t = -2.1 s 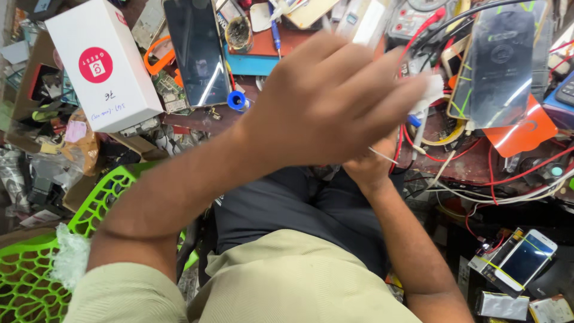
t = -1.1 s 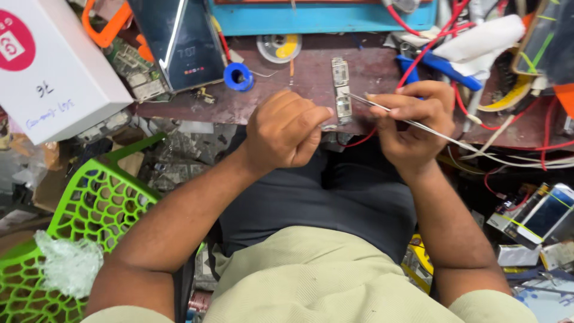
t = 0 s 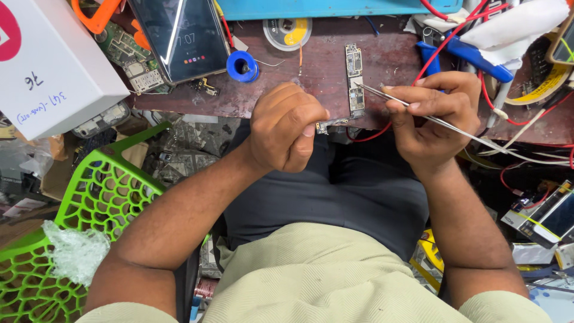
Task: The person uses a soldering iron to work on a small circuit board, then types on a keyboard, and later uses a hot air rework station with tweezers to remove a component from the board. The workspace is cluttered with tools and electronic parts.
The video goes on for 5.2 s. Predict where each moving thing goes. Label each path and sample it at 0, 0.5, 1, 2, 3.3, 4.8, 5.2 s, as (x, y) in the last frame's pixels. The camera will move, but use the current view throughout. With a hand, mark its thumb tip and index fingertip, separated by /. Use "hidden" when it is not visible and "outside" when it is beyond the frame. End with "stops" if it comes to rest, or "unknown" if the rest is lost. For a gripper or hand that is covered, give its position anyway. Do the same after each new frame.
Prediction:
left hand: (311, 124)/(321, 114) (315, 126)/(325, 116) (317, 129)/(326, 119) (322, 129)/(328, 118) (323, 132)/(328, 119) (323, 131)/(330, 119) (327, 124)/(331, 115)

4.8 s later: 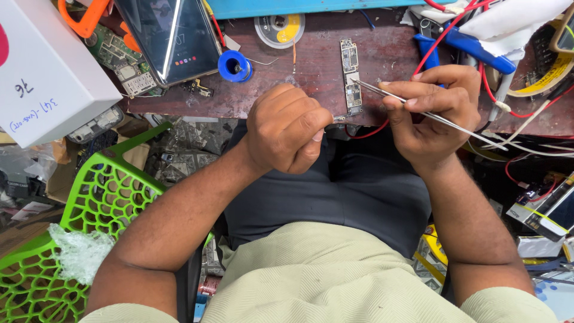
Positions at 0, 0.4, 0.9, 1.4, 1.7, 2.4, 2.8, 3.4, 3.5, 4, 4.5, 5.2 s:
metal tweezers: (422, 111) (429, 111) (427, 110) (426, 112) (429, 114) (428, 113) (427, 113) (436, 111) (434, 111) (435, 112) (444, 115) (470, 112)
left hand: (319, 129)/(326, 117) (324, 122)/(327, 113) (325, 123)/(327, 112) (327, 122)/(329, 111) (327, 122)/(329, 112) (328, 126)/(329, 113) (327, 125)/(329, 113) (327, 123)/(328, 114) (326, 122)/(328, 114) (327, 122)/(330, 114) (339, 132)/(335, 112) (318, 113)/(315, 103)
right hand: (383, 92)/(413, 101) (386, 91)/(414, 100) (384, 87)/(413, 100) (381, 90)/(412, 100) (382, 91)/(410, 101) (384, 91)/(412, 101) (384, 92)/(412, 101) (391, 92)/(418, 100) (392, 91)/(419, 100) (394, 89)/(419, 100) (405, 88)/(428, 100) (440, 92)/(465, 97)

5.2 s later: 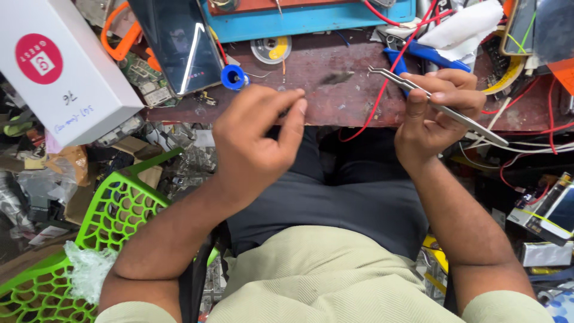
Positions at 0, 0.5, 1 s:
small narrow circuit board: (336, 79) (325, 81) (316, 82)
left hand: (300, 105)/(297, 97) (303, 107)/(303, 99) (282, 120)/(280, 120)

